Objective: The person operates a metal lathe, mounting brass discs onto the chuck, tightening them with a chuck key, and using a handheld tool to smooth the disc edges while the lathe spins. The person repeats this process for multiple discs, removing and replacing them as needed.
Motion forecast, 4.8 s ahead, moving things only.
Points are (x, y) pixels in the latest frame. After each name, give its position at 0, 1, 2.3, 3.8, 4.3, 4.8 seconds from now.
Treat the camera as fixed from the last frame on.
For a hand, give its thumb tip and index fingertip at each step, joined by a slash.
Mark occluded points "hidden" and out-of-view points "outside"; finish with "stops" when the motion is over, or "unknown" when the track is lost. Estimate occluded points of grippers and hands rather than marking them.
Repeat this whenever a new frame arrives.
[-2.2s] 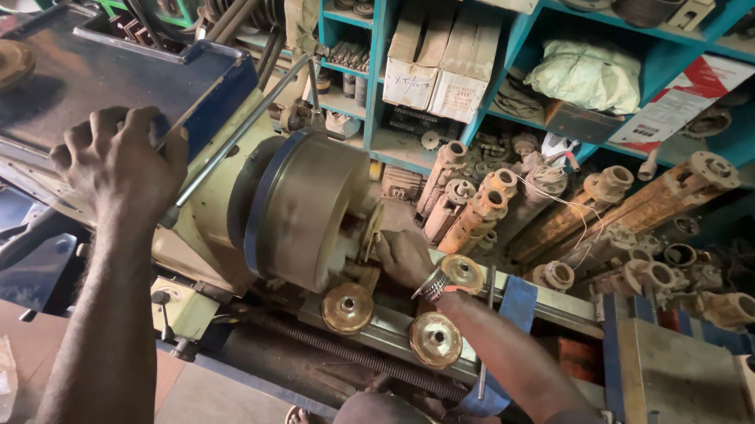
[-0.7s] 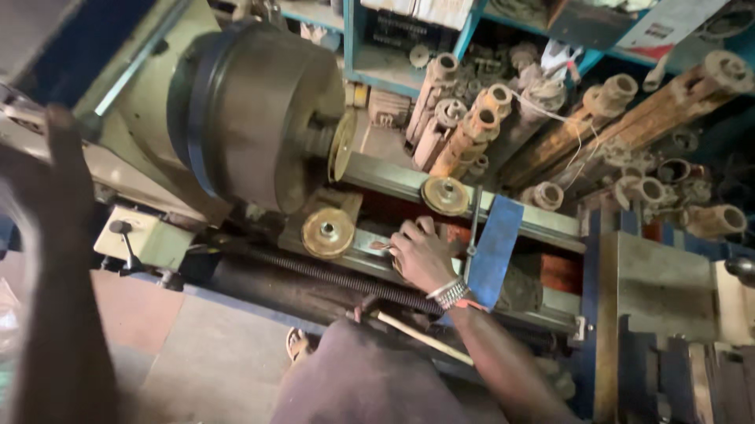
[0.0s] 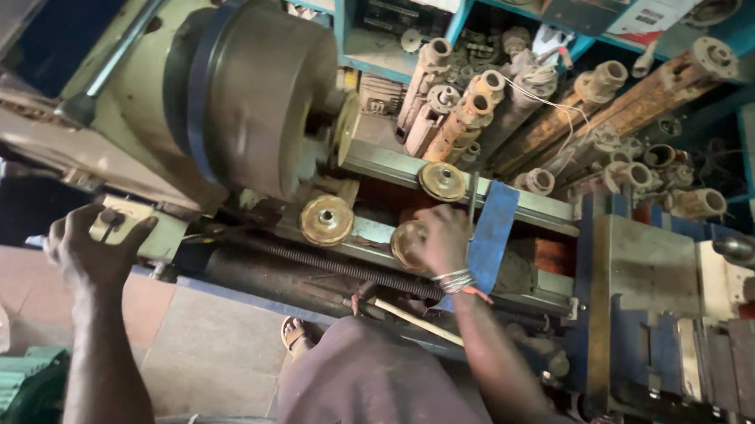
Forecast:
T-handle chuck key: (472, 218) (502, 206) outside outside outside outside
black switch lever: (107, 227) (112, 233) (104, 250) stops
left hand: (150, 231)/(101, 221) (151, 235)/(107, 234) (139, 194)/(111, 165) (274, 110)/(166, 64) (273, 114)/(175, 72) (263, 112)/(161, 66)
right hand: (413, 231)/(420, 220) (490, 205)/(509, 200) outside outside outside outside

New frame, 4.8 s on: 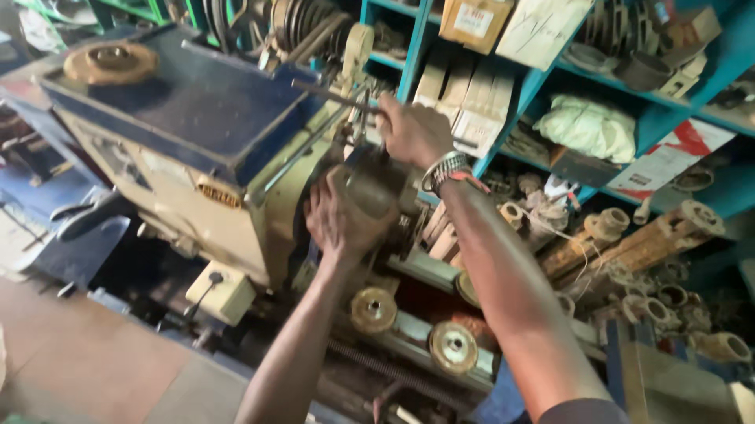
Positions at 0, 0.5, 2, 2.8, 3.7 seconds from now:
T-handle chuck key: (387, 118) (379, 144) stops
large brass impeller disc: hidden hidden (434, 236) (482, 299) (307, 256)
round steel lathe chuck: (372, 200) (360, 214) stops
left hand: (394, 201)/(343, 163) (344, 153)/(313, 110) (526, 356)/(463, 259) (482, 350)/(431, 270) (339, 291)/(279, 214)
right hand: (379, 117)/(384, 109) (377, 173)/(384, 137) (429, 236)/(443, 207) (519, 357)/(498, 259) (498, 342)/(529, 297)

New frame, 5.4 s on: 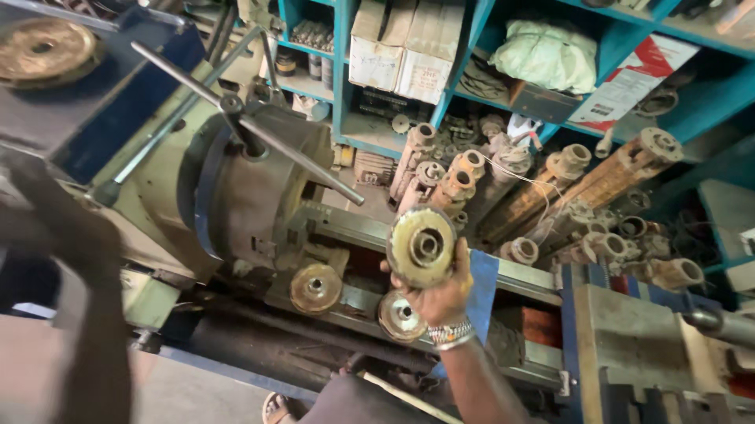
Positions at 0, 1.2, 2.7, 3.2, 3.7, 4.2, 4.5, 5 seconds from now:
T-handle chuck key: (234, 113) (234, 113) (249, 122) (218, 98) (205, 96) (224, 107) (235, 114) (243, 114)
small brass impeller disc: (422, 246) (377, 279) (343, 206) (336, 197) stops
left hand: (10, 142)/outside (353, 300)/(370, 252) (249, 198)/(231, 169) (303, 208)/(269, 179) (320, 183)/(252, 196) (337, 140)/(344, 106) (200, 123)/(191, 126) (355, 214)/(320, 179)
right hand: (469, 239)/(411, 228) (360, 330)/(387, 229) (324, 247)/(353, 177) (317, 238)/(343, 166) (312, 234)/(343, 165) (313, 234)/(340, 163) (314, 232)/(344, 164) (311, 231)/(323, 205)

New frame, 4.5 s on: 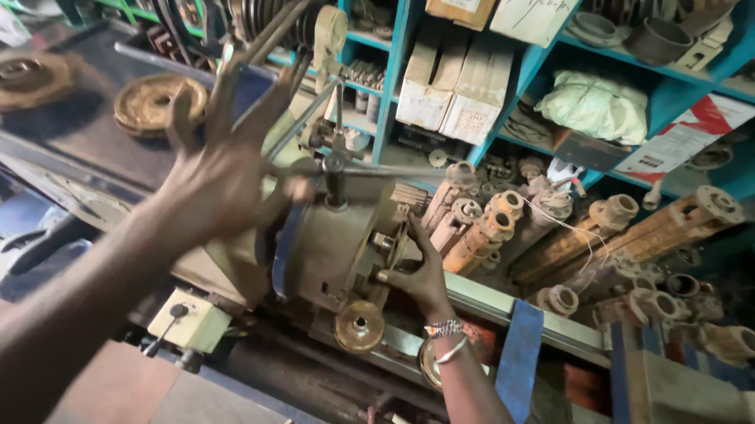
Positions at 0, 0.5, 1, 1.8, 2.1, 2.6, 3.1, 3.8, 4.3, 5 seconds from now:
T-handle chuck key: (334, 172) (334, 169) (325, 172) (330, 179) (331, 178) (334, 177) (320, 165) (330, 164) (329, 168) (324, 166)
small brass impeller disc: (398, 245) (395, 248) (393, 251) (388, 250) (391, 242) (387, 251) hidden hidden (393, 249) (382, 255)
left hand: (313, 185)/(295, 180) (439, 278)/(401, 236) (262, 161)/(261, 98) (323, 121)/(311, 41) (460, 212)/(502, 160) (318, 139)/(313, 68) (401, 337)/(433, 260) (426, 305)/(461, 248) (429, 75)/(423, 26) (307, 82)/(296, 21)
right hand: (378, 278)/(411, 214) (374, 275)/(383, 249) (377, 277)/(406, 220) (372, 279)/(401, 212) (375, 279)/(405, 218) (369, 280)/(402, 210) (370, 282)/(399, 219) stops

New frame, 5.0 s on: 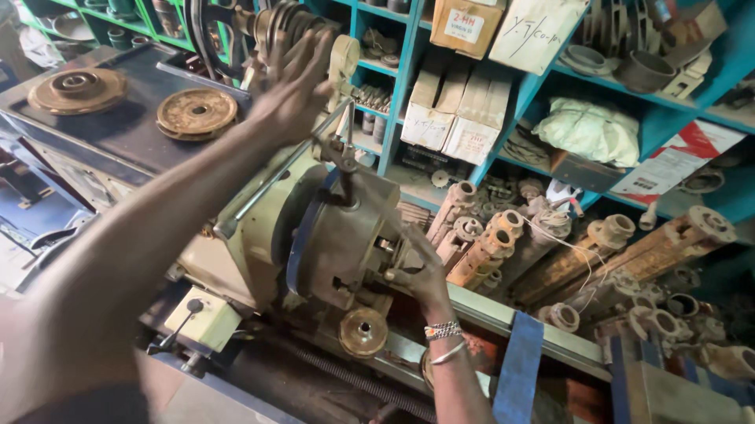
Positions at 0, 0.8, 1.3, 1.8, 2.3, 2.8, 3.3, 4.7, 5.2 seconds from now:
T-handle chuck key: (348, 170) (355, 168) (355, 169) (351, 174) (358, 176) (348, 174) (345, 175) hidden (428, 320)
small metal scraping tool: hidden hidden hidden hidden hidden hidden hidden (415, 353) (505, 348)
left hand: (339, 93)/(332, 40) (340, 98)/(356, 57) (408, 298)/(449, 248) (409, 68)/(401, 86) (389, 271)/(402, 239) (304, 193)/(284, 171) (293, 163)/(277, 144) (444, 247)/(432, 217) (435, 332)/(423, 327)
right hand: (385, 273)/(415, 222) (390, 276)/(421, 221) (391, 275)/(407, 239) (388, 279)/(416, 228) (395, 279)/(418, 231) (388, 166)/(411, 141) (356, 183)/(402, 194) (420, 360)/(421, 351) (505, 351)/(500, 345)

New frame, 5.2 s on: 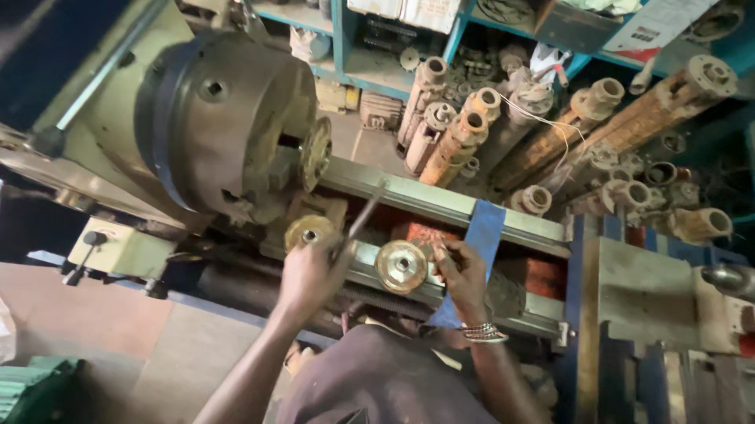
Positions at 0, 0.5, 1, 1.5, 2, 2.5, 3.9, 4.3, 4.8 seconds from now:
T-handle chuck key: (352, 233) (370, 231) (358, 239) stops
small metal scraping tool: (439, 250) (437, 269) (357, 191) (329, 176) (321, 162) (324, 167) (332, 170) (329, 170) (338, 163)
black switch lever: (86, 253) (86, 253) (80, 255) (100, 261) stops
left hand: (351, 246)/(342, 241) (365, 223)/(355, 218) (135, 259)/(57, 238) outside outside outside outside outside outside
right hand: (438, 253)/(435, 247) (436, 276)/(433, 267) (361, 202)/(353, 195) (338, 181)/(335, 173) (331, 172)/(329, 164) (338, 177)/(330, 168) (339, 168)/(337, 167) (347, 180)/(337, 168) (340, 166)/(338, 163)

